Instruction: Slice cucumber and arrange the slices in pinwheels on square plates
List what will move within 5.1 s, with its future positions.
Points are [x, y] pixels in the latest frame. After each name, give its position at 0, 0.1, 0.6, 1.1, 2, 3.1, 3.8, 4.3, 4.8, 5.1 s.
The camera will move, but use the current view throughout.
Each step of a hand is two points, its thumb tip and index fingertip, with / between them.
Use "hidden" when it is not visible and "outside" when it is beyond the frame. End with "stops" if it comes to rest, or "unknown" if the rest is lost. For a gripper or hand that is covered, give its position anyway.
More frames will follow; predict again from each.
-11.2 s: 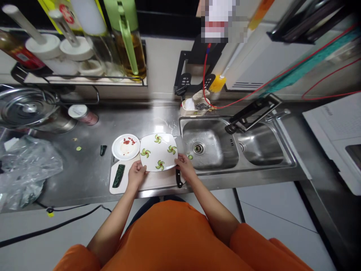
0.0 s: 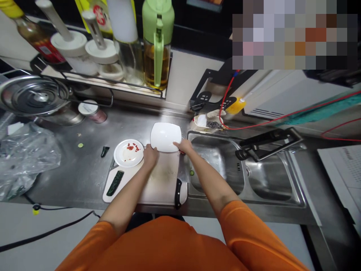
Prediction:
long dark green cucumber piece: [115, 183] [115, 183] [115, 183] [139, 180] [157, 178] [158, 180] [159, 178] stops
black-handled kitchen knife: [179, 179] [179, 179] [179, 178] [179, 177] [172, 185] [171, 185] [172, 187] [172, 186] [171, 184] [169, 182]
left hand: [155, 147]/[153, 146] [155, 147]/[152, 145] [132, 160]/[131, 158] [142, 181]/[142, 174] [157, 180]/[158, 173] [158, 180]/[161, 176] stops
right hand: [173, 142]/[179, 148] [173, 142]/[180, 146] [177, 178]/[180, 178] [177, 184]/[179, 180] [178, 197]/[175, 189] [180, 197]/[173, 190] [182, 200]/[174, 191] [183, 199]/[174, 191] [181, 195]/[173, 189] [179, 193]/[171, 188]

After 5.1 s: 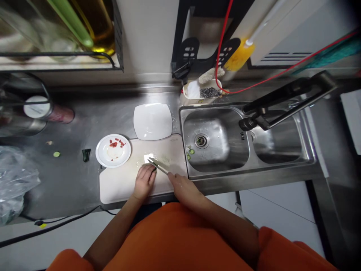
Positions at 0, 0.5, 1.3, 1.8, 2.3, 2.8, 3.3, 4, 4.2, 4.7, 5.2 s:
right hand: [178, 182]/[170, 177] [174, 178]/[167, 173] [183, 189]/[173, 180] [181, 186]/[173, 180] [173, 177]/[166, 173] [181, 185]/[172, 177] [182, 188]/[173, 179] [178, 183]/[170, 179] [174, 178]/[167, 175] [178, 178]/[170, 174] [182, 188]/[173, 180]

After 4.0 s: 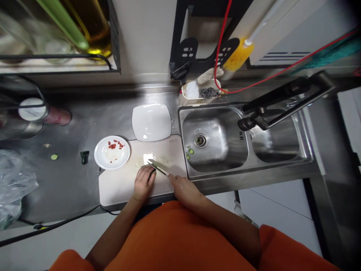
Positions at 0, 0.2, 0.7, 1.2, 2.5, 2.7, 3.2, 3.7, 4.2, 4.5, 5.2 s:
right hand: [178, 184]/[170, 180] [174, 179]/[166, 176] [178, 179]/[170, 175] [181, 189]/[173, 181] [173, 179]/[165, 175] [176, 180]/[168, 175] [182, 189]/[173, 182] [182, 189]/[173, 183] [177, 184]/[169, 179] [171, 178]/[165, 176] [180, 186]/[171, 180]

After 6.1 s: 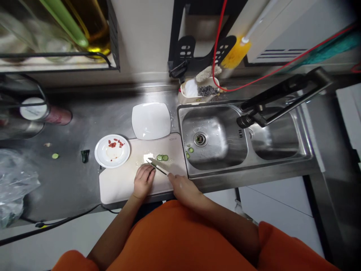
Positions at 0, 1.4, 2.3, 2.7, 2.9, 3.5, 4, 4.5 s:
black-handled kitchen knife: [167, 172] [170, 177] [163, 170] [161, 168] [165, 168] [170, 176] [168, 175] [161, 168]
right hand: [178, 183]/[171, 179] [180, 186]/[173, 180] [172, 178]/[166, 176] [170, 175]/[164, 173] [175, 176]/[168, 173] [180, 186]/[173, 182] [179, 185]/[172, 181] [170, 176]/[163, 173]

